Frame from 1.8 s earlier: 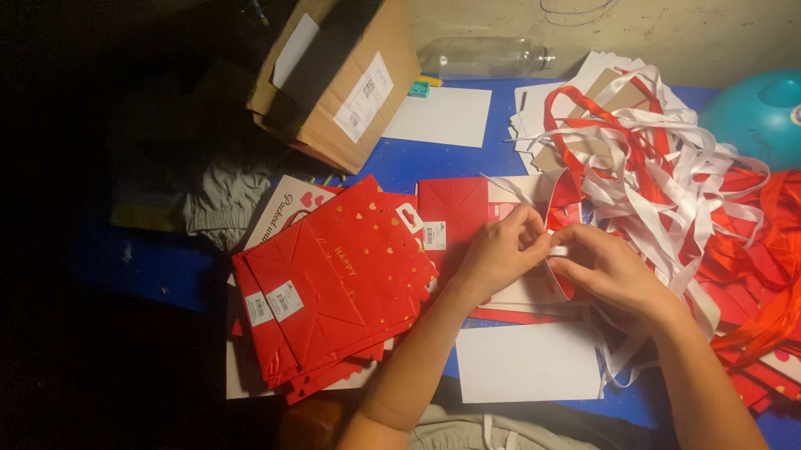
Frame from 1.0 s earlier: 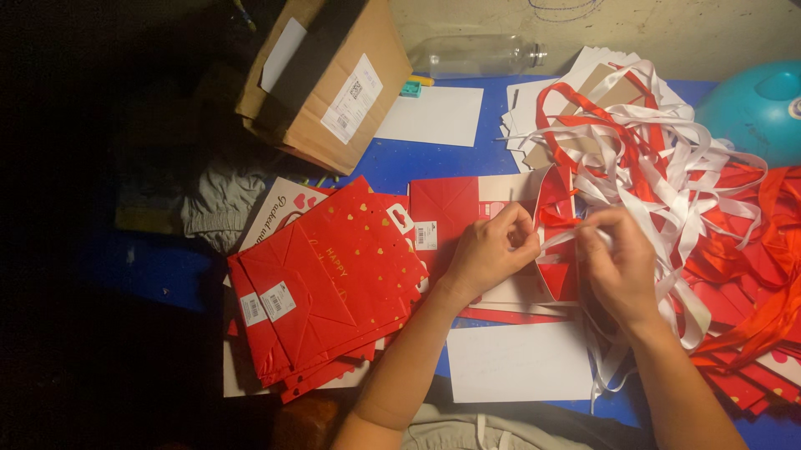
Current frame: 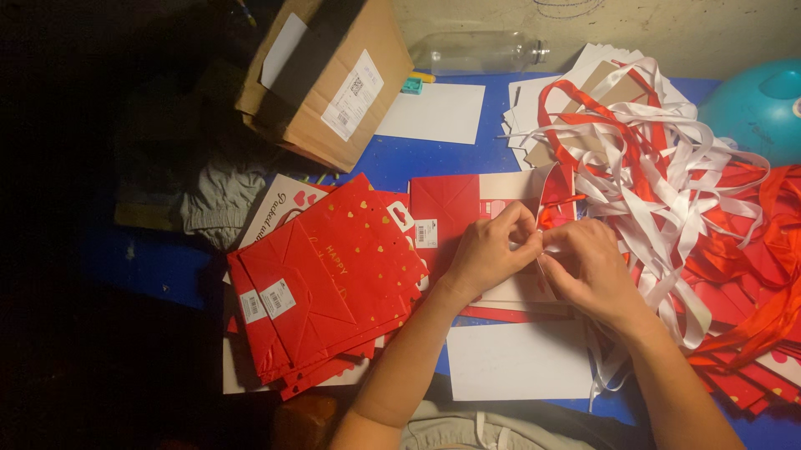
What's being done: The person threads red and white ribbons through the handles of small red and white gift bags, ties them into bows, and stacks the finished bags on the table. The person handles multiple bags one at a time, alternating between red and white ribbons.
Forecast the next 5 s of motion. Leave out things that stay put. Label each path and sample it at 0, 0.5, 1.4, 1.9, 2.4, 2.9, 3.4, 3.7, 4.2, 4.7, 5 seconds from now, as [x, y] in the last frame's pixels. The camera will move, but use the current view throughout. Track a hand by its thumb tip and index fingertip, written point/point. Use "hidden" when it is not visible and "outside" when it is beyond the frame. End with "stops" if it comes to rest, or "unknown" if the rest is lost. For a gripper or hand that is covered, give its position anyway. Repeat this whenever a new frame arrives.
cream and red camera-print gift bag: [491, 239] [491, 239] [491, 237] [490, 236] [491, 235] [493, 232] [491, 234] [491, 234] [491, 235] [500, 238] [601, 203]
white ribbon: [543, 238] [553, 243] [548, 249] [546, 250] [537, 250] [545, 249] [547, 248] [545, 245] [609, 198] hidden hidden
red ribbon: hidden hidden hidden hidden hidden hidden hidden hidden [567, 239] [595, 237] [613, 236]
left hand: [541, 236]/[528, 228] [542, 237]/[527, 228] [542, 256]/[536, 248] [541, 257]/[532, 254] [534, 244]/[514, 250] [546, 244]/[535, 240] [539, 252]/[533, 231] [541, 245]/[531, 225] [535, 235]/[524, 218] [530, 231]/[522, 226] [473, 217]/[467, 216]
right hand: [546, 262]/[550, 242] [551, 255]/[553, 235] [556, 251]/[557, 240] [552, 251]/[551, 243] [550, 258]/[537, 241] [561, 253]/[554, 237] [568, 256]/[554, 237] [566, 257]/[548, 237] [637, 223]/[624, 198] [586, 240]/[562, 222] [680, 210]/[694, 194]

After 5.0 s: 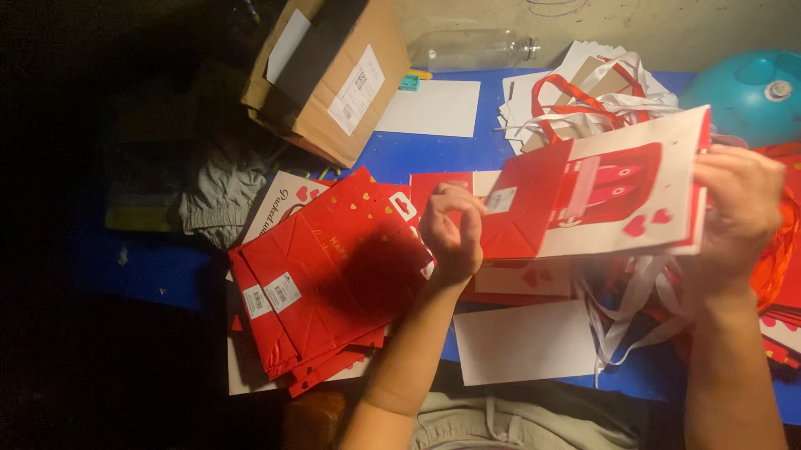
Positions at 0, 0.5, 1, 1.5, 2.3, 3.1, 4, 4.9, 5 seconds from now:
cream and red camera-print gift bag: [595, 190] [549, 164] [502, 185] [502, 189] [494, 190] stops
white ribbon: hidden [634, 175] [634, 175] [550, 198] [531, 202] [513, 197] [532, 197] [534, 188] [535, 195]
red ribbon: [605, 223] [632, 221] [568, 241] [574, 254] hidden hidden hidden hidden hidden
left hand: [474, 206]/[468, 206] [447, 206]/[449, 217] [529, 197]/[525, 180] [547, 204]/[536, 205] [528, 204]/[522, 208] [508, 186]/[507, 184] [540, 203]/[534, 184] [528, 195]/[525, 170] [541, 204]/[543, 182]
right hand: [669, 193]/[681, 177] [622, 195]/[615, 195] [558, 222]/[566, 222] [714, 228]/[696, 196] [546, 210]/[543, 211] [551, 210]/[541, 212] [552, 211]/[536, 206] stops

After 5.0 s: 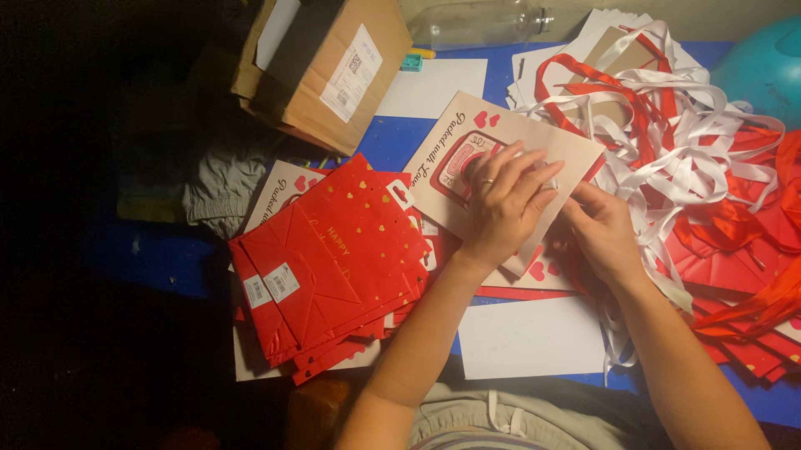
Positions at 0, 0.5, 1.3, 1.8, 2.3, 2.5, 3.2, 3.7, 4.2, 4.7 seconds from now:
white ribbon: [544, 183] [542, 188] [537, 188] [528, 191] [523, 204] [482, 157] [479, 163] [483, 164] [515, 179] [573, 188]
left hand: [551, 191]/[553, 169] [535, 182]/[530, 184] [528, 180]/[522, 180] [538, 190]/[542, 179] [508, 184]/[514, 158] [559, 222]/[540, 181] [541, 201]/[524, 205] [541, 198]/[529, 205] [541, 196]/[523, 202] [541, 193]/[522, 201]
right hand: [561, 198]/[547, 192] [556, 197]/[548, 202] [554, 196]/[543, 197] [555, 194]/[542, 202] [556, 197]/[548, 191] [587, 194]/[572, 166] [536, 219]/[543, 196] [546, 205]/[548, 201] [563, 207]/[560, 191] [623, 194]/[649, 178]

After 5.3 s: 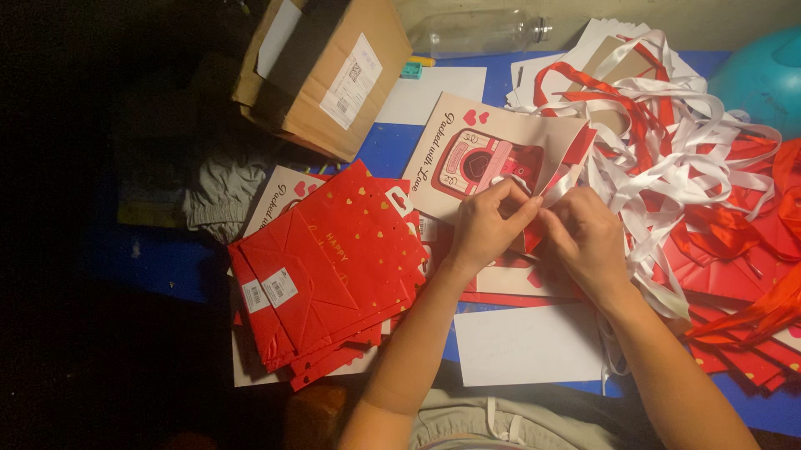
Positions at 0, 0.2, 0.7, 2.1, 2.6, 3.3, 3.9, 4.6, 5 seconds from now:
cream and red camera-print gift bag: [498, 172] [500, 171] [499, 170] [497, 172] [494, 172] [493, 172] [494, 169] [495, 171] [362, 230]
white ribbon: [561, 188] [584, 193] [557, 199] [541, 211] [538, 210] [552, 199] [570, 192] hidden hidden
left hand: [539, 200]/[526, 206] [538, 198]/[523, 205] [539, 199]/[525, 206] [533, 221]/[529, 200] [530, 217]/[529, 204] [529, 214]/[520, 211] [545, 220]/[523, 200] [586, 259]/[580, 244] [585, 328]/[593, 316]
right hand: [545, 215]/[557, 212] [585, 202]/[590, 212] [544, 217]/[548, 205] [550, 215]/[555, 204] [551, 216]/[554, 205] [550, 222]/[544, 213] [580, 215]/[571, 194] [604, 196]/[608, 184] [495, 240]/[496, 230]

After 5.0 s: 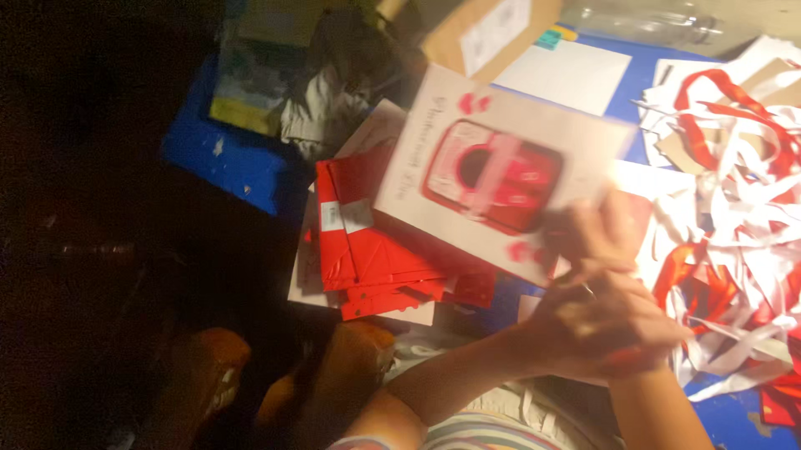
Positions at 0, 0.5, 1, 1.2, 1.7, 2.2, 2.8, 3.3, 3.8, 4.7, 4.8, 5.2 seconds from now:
cream and red camera-print gift bag: [498, 175] [457, 199] [444, 177] stops
cream and red camera-print gift bag: [632, 212] [632, 212] [632, 212] [632, 212] [625, 221] [629, 212] [647, 198] [640, 202] [634, 202] stops
white ribbon: hidden hidden hidden hidden [640, 230] [634, 226] [612, 226] [611, 216] [604, 210] [604, 205] [603, 205] [618, 200]
left hand: [664, 345]/[685, 334] [589, 269]/[589, 260] [591, 276]/[591, 253] [598, 248]/[589, 209] [565, 231]/[561, 206] [644, 214]/[623, 210] [625, 217]/[611, 203] [613, 195]/[602, 199] [617, 202]/[610, 190] [625, 197]/[619, 177] [623, 187]/[619, 185] [629, 197]/[621, 174]
right hand: [578, 236]/[581, 227] [502, 220]/[506, 204] [515, 220]/[520, 198] [605, 229]/[620, 193] [677, 231]/[681, 191] [693, 202]/[688, 177] [632, 225]/[642, 204] [644, 216]/[640, 216] [640, 216]/[635, 211] stops

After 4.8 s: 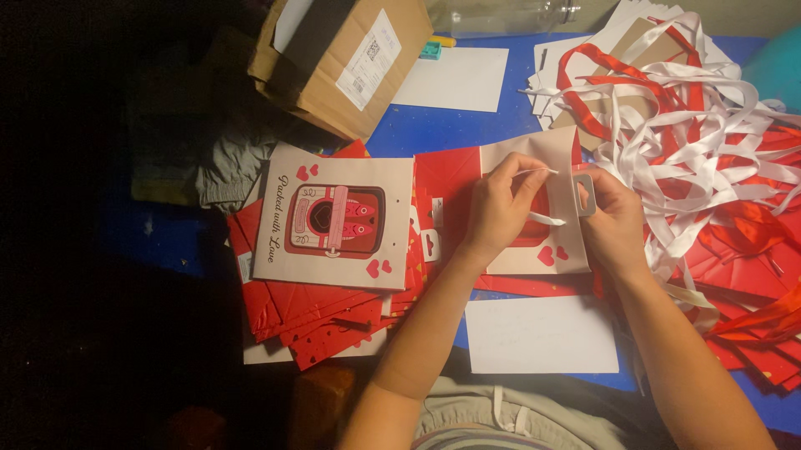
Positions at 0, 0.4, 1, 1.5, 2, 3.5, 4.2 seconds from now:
white ribbon: [528, 190] [539, 182] [504, 205] [543, 185] [540, 190] [534, 189] [511, 173]
left hand: [540, 169]/[537, 167] [547, 177]/[536, 157] [507, 158]/[521, 162] [559, 182]/[551, 162] [544, 174]/[536, 174] [544, 183]/[539, 180] [517, 168]/[507, 159]

